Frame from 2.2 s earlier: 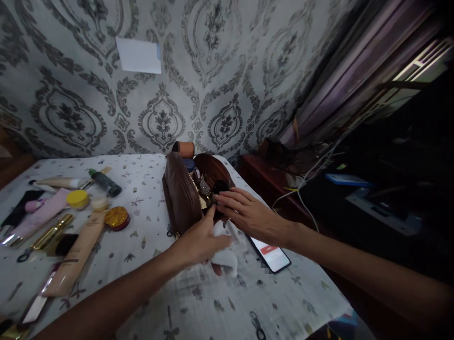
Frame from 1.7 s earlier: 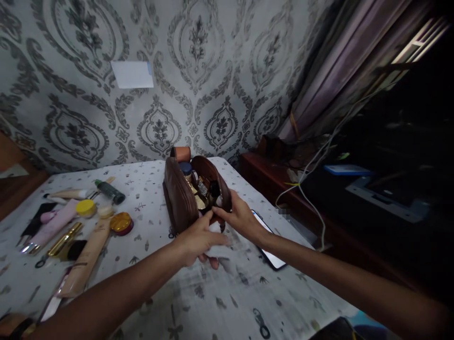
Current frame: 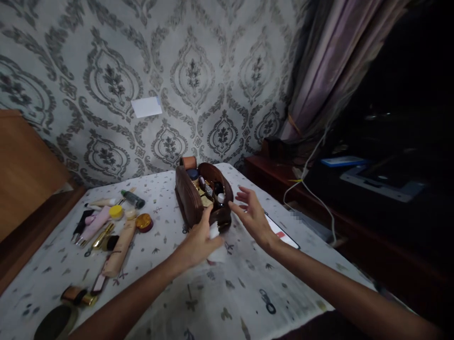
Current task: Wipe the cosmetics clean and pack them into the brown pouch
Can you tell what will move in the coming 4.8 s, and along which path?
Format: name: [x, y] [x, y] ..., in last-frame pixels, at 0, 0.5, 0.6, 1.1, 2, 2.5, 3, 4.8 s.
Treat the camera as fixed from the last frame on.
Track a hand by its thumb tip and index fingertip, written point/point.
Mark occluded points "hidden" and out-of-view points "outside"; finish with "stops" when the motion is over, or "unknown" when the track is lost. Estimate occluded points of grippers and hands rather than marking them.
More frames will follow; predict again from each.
white wipe: [216, 246] [144, 260] [145, 259] [150, 252] [159, 241] [149, 237] [158, 259] hidden
amber jar with gold lid: [144, 223] [144, 223] [144, 223] [144, 223] [153, 246] [159, 261] [164, 242] [153, 259]
left hand: [226, 238]/[214, 204] [143, 261]/[151, 247] [125, 263]/[131, 247] [107, 261]/[117, 244] [160, 229]/[160, 231] [154, 228]/[155, 232] [156, 240]/[159, 233] unknown
right hand: [230, 201]/[238, 188] [179, 254]/[172, 249] [170, 254]/[164, 249] [151, 257]/[151, 247] [162, 256]/[160, 228] [151, 271]/[151, 240] [152, 254]/[152, 243] [145, 288]/[148, 241]

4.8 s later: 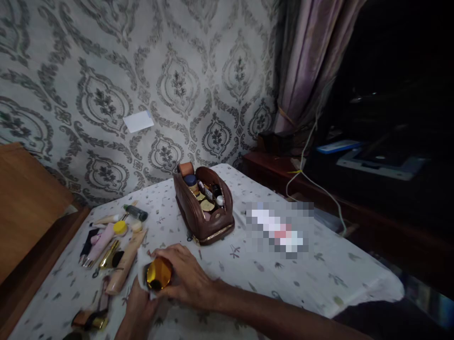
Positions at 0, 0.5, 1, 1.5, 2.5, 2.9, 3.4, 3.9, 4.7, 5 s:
white wipe: hidden [162, 279] [161, 273] [163, 270] [147, 287] outside outside [140, 286] [145, 283] [146, 288]
amber jar with gold lid: [158, 274] [174, 259] [197, 174] [194, 187] hidden hidden hidden hidden hidden [197, 188]
jar with dark green lid: [73, 336] [73, 336] [73, 336] [73, 336] [73, 336] [70, 333] [66, 328] [156, 282] [157, 257] [158, 269]
right hand: [151, 306]/[150, 256] [169, 287]/[168, 248] [197, 183]/[198, 171] [195, 189]/[195, 185] [161, 248]/[183, 250] [132, 305]/[154, 304] [104, 334]/[104, 311] [140, 306]/[141, 286] [144, 277]/[151, 255] [149, 290]/[151, 256]

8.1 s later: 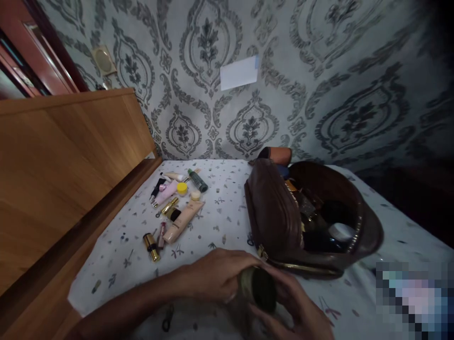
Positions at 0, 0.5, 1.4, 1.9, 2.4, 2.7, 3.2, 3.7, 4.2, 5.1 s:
brown leather pouch: [309, 217] [309, 217] [309, 217] [309, 217] [309, 217] [309, 217] [309, 217] [309, 217] [301, 214] [297, 214]
white wipe: hidden hidden hidden hidden [257, 268] [255, 261] [235, 240] [249, 255] [325, 294] hidden
jar with dark green lid: [258, 289] [230, 257] hidden hidden hidden hidden hidden hidden [229, 254] [229, 254]
jar with yellow lid: [182, 189] [195, 209] [228, 264] [235, 267] [243, 270] [250, 272] [246, 255] [240, 291] [393, 240] [349, 223]
left hand: [242, 279]/[271, 277] [184, 195]/[191, 188] [240, 264]/[247, 243] [264, 270]/[273, 268] [258, 272]/[276, 259] [258, 262]/[269, 255] [236, 249]/[241, 228] [241, 269]/[255, 251] [321, 293]/[334, 261] [279, 266]/[312, 256]
right hand: [255, 301]/[258, 271] [231, 266]/[227, 246] [237, 281]/[247, 238] [222, 284]/[219, 279] [246, 278]/[242, 255] [250, 274]/[241, 255] [254, 273]/[251, 242] [279, 310]/[267, 266] [398, 241]/[423, 212] [377, 223]/[377, 197]

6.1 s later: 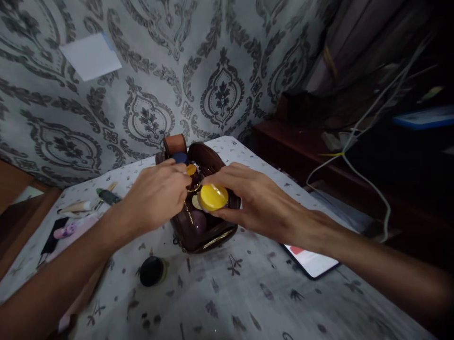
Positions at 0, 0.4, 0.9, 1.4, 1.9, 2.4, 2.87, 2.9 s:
white wipe: hidden hidden hidden hidden [173, 185] [169, 194] hidden hidden
jar with yellow lid: [213, 196] [293, 185] [310, 202] [294, 203] [203, 194] [194, 218] hidden hidden
jar with pink lid: [199, 222] [199, 211] [200, 198] [201, 187] [197, 185] stops
left hand: [179, 186]/[180, 193] [201, 223]/[189, 216] [201, 229]/[192, 215] [210, 200]/[188, 186] [195, 217]/[184, 220] [167, 193]/[171, 202] [163, 221]/[161, 232] [163, 221]/[161, 233]
right hand: [213, 207]/[203, 191] [260, 195]/[263, 167] [268, 204]/[268, 179] [261, 207]/[261, 182] [208, 202]/[195, 186] [196, 220]/[197, 223] [196, 231]/[197, 224] [197, 228]/[197, 224]

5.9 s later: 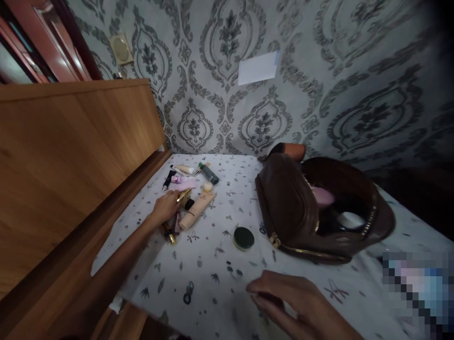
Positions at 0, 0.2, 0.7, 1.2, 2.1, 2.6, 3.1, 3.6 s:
shiny gold cosmetic tube: [183, 196] [179, 194] [259, 243] [244, 270] [239, 255] [245, 252] [251, 253] [249, 255]
left hand: [180, 201]/[181, 198] [176, 199]/[175, 198] [250, 260]/[248, 247] [245, 247]/[237, 253] [231, 235]/[217, 244] [236, 228]/[228, 240] [239, 230]/[236, 243] [239, 239]/[233, 238]
right hand: [260, 297]/[250, 299] [233, 274]/[229, 282] [257, 243]/[241, 239] [233, 275]/[244, 280] [231, 264]/[237, 254] [237, 255]/[243, 258] [240, 250]/[241, 254] [249, 241]/[241, 261]

